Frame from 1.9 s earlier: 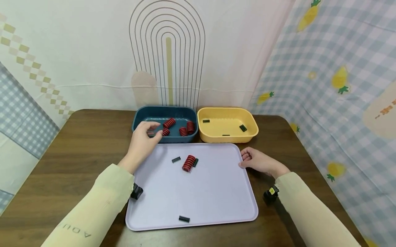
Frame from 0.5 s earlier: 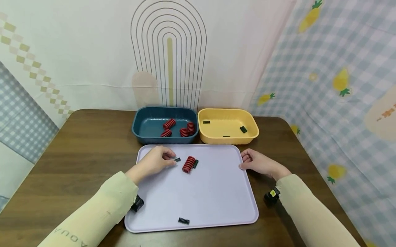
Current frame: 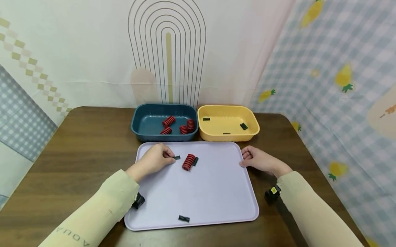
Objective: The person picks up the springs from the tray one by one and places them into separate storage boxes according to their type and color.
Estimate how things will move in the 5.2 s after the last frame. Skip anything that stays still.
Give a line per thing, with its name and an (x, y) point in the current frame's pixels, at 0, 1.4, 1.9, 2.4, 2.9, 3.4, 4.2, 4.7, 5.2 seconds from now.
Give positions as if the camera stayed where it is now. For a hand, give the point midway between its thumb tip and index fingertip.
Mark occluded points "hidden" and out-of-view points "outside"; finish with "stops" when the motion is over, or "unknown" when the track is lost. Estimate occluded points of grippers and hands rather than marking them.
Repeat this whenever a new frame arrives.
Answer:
small dark green spring: (177, 158) (194, 143) (207, 130) (208, 131) (220, 119) stops
left hand: (175, 160) (193, 143) (206, 131) (209, 132) (210, 136) (206, 165) (191, 204) (188, 208) (189, 208)

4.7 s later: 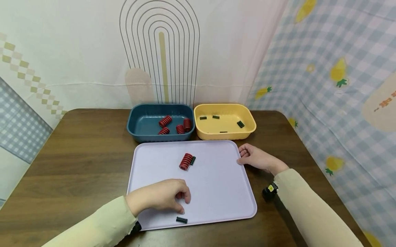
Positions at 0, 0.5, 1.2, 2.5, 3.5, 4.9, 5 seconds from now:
small dark green spring: (182, 220) (183, 215) (184, 216) (198, 179) (212, 134) (207, 129) (206, 128)
left hand: (186, 207) (187, 208) (184, 214) (198, 181) (212, 135) (208, 129) (207, 128)

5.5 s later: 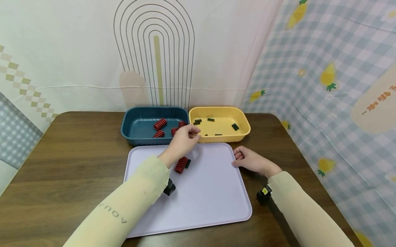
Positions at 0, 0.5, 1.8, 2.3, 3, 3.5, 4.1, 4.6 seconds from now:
large red spring: (181, 165) (181, 165) (181, 164) (181, 163) (181, 155) (177, 142) (147, 125) (145, 127)
left hand: (202, 135) (193, 150) (186, 165) (186, 165) (187, 156) (182, 141) (153, 123) (151, 126)

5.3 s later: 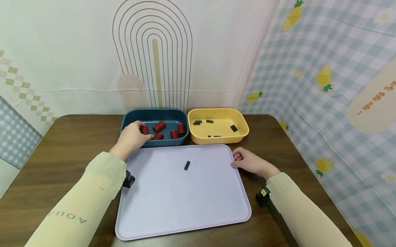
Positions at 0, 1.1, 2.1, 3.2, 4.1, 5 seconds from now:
large red spring: (144, 130) (152, 133) stops
small dark green spring: (187, 165) (187, 165) (187, 165) (187, 165) (190, 160) (197, 128)
left hand: (150, 131) (176, 140) (190, 166) (189, 166) (193, 161) (200, 130)

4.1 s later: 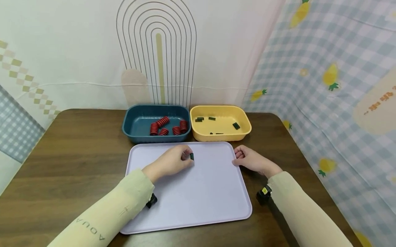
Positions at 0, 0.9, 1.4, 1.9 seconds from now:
small dark green spring: (192, 157) (199, 125) (199, 124) (210, 127)
left hand: (194, 158) (202, 127) (201, 124) unknown

